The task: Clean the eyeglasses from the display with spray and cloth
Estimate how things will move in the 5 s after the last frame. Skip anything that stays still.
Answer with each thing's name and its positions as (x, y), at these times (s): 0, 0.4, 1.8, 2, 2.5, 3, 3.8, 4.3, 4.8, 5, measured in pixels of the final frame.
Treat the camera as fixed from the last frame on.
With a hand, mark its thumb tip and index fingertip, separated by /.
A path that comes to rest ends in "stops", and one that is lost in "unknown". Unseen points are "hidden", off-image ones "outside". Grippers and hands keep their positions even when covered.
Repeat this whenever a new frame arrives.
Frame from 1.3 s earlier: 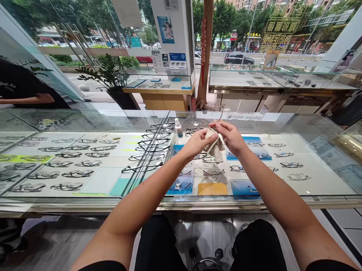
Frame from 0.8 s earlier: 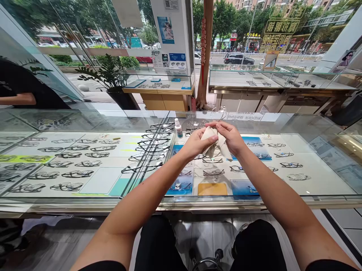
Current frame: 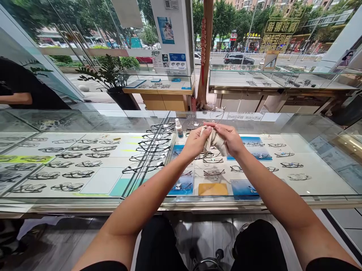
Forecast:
beige cleaning cloth: (214, 140) (213, 138) (204, 131) (207, 134) (207, 135) (202, 136) (201, 135) (205, 132) (195, 134) (191, 133)
thin metal-frame eyeglasses: (215, 118) (217, 124) (208, 128) (208, 129) (208, 129) (208, 130) (207, 131) (216, 126) (224, 119) (223, 119)
left hand: (215, 127)/(212, 136) (221, 138)/(218, 135) (206, 121)/(207, 129) (207, 122)/(207, 129) (213, 130)/(208, 126) (208, 122)/(206, 130) (208, 123)/(205, 131) (198, 115)/(199, 119) (197, 124)/(189, 122) (198, 121)/(191, 122)
right hand: (214, 126)/(206, 125) (216, 124)/(215, 128) (208, 135)/(211, 138) (209, 135)/(212, 137) (210, 135)/(211, 137) (207, 138)/(210, 140) (207, 139)/(209, 143) (217, 126)/(219, 131) (225, 118)/(224, 123) (224, 118)/(224, 124)

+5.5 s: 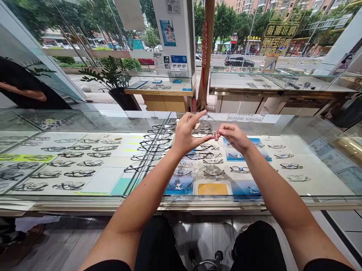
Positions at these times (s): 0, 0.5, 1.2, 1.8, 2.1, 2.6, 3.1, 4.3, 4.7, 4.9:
thin metal-frame eyeglasses: (213, 124) (210, 127) (208, 117) stops
left hand: (215, 138)/(207, 113) (216, 140)/(208, 120) (205, 122)/(190, 110) (205, 123)/(193, 111) (204, 124)/(192, 110) (205, 124)/(191, 109) (205, 123)/(191, 110) stops
right hand: (218, 130)/(220, 136) (216, 132)/(218, 139) (216, 128)/(225, 114) (221, 124)/(227, 112) stops

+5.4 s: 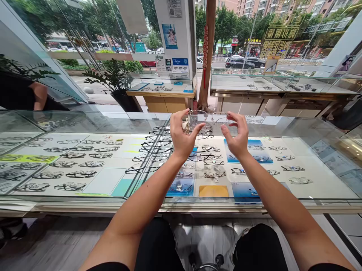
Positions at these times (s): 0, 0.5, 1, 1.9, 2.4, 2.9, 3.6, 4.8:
beige cleaning cloth: (186, 126) (187, 126) (187, 128) (189, 129) (189, 128) (187, 128) (191, 128) (200, 135)
thin metal-frame eyeglasses: (208, 117) (208, 118) (209, 118) (208, 119) (207, 119) (207, 120) (207, 125) (209, 124)
left hand: (205, 124)/(190, 110) (205, 124)/(190, 111) (205, 126)/(190, 112) (207, 127)/(192, 113) (207, 126)/(193, 112) (206, 124)/(193, 111) (210, 128)/(200, 112) (216, 131)/(214, 134)
right hand: (223, 126)/(226, 113) (222, 126)/(226, 113) (229, 122)/(226, 113) (229, 118)/(224, 118) (228, 118)/(225, 118) (226, 119)/(225, 119) (222, 123)/(219, 124) (213, 130)/(211, 131)

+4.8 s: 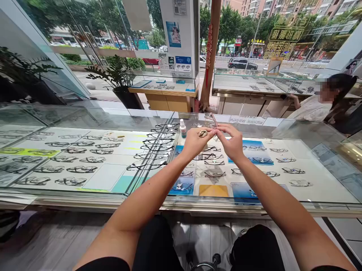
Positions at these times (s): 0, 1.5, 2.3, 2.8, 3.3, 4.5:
beige cleaning cloth: (202, 134) (178, 140) (203, 132) (203, 135) (194, 127) (200, 133)
black-frame eyeglasses: hidden (202, 135) (211, 122) (217, 124) (208, 122) (215, 123)
left hand: (219, 131)/(216, 134) (199, 139)/(203, 141) (202, 133)/(211, 125) (210, 132)/(216, 129) (209, 125)/(207, 127) (214, 129)/(212, 132)
right hand: (215, 130)/(214, 131) (222, 126)/(222, 137) (217, 128)/(219, 136) (216, 129)/(219, 135) (210, 125)/(213, 131) (220, 128)/(230, 112)

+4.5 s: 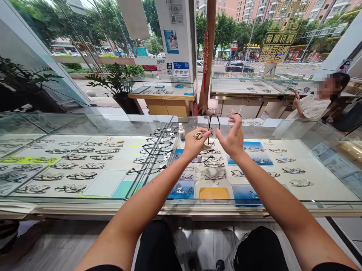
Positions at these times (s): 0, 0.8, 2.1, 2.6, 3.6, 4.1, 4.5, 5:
beige cleaning cloth: (199, 135) (194, 133) (212, 177) stops
black-frame eyeglasses: (213, 125) (206, 127) (236, 125) (234, 121) (223, 120) (224, 121) (219, 127) (209, 130)
small white spray bottle: (182, 132) (182, 132) (182, 132) (186, 131) (193, 129) (193, 128) (195, 129) (197, 131)
left hand: (212, 131)/(210, 134) (208, 127)/(206, 131) (224, 175)/(223, 171) (192, 127)/(189, 123) (193, 115)/(196, 120) (197, 122)/(196, 122) (195, 119)/(199, 128) (200, 123)/(200, 131)
right hand: (218, 130)/(228, 115) (212, 136)/(210, 127) (221, 125)/(217, 126) (221, 126)/(217, 128) (216, 127)/(215, 130) (217, 126)/(216, 130) (213, 130)/(214, 133) (207, 137)/(208, 141)

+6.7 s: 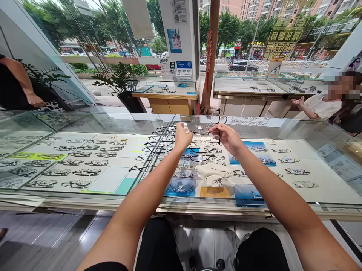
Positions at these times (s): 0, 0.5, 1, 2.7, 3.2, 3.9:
beige cleaning cloth: (214, 175) (214, 175) (219, 172) (204, 133) stops
black-frame eyeglasses: (218, 126) (225, 124) (224, 121) (210, 130) stops
left hand: (192, 135)/(185, 125) (222, 153)/(217, 154) (222, 170)/(219, 169) (206, 122)/(203, 123) (210, 124)/(208, 127) (209, 126)/(206, 124)
right hand: (215, 127)/(215, 130) (222, 122)/(221, 124) (223, 121)/(222, 123) unknown

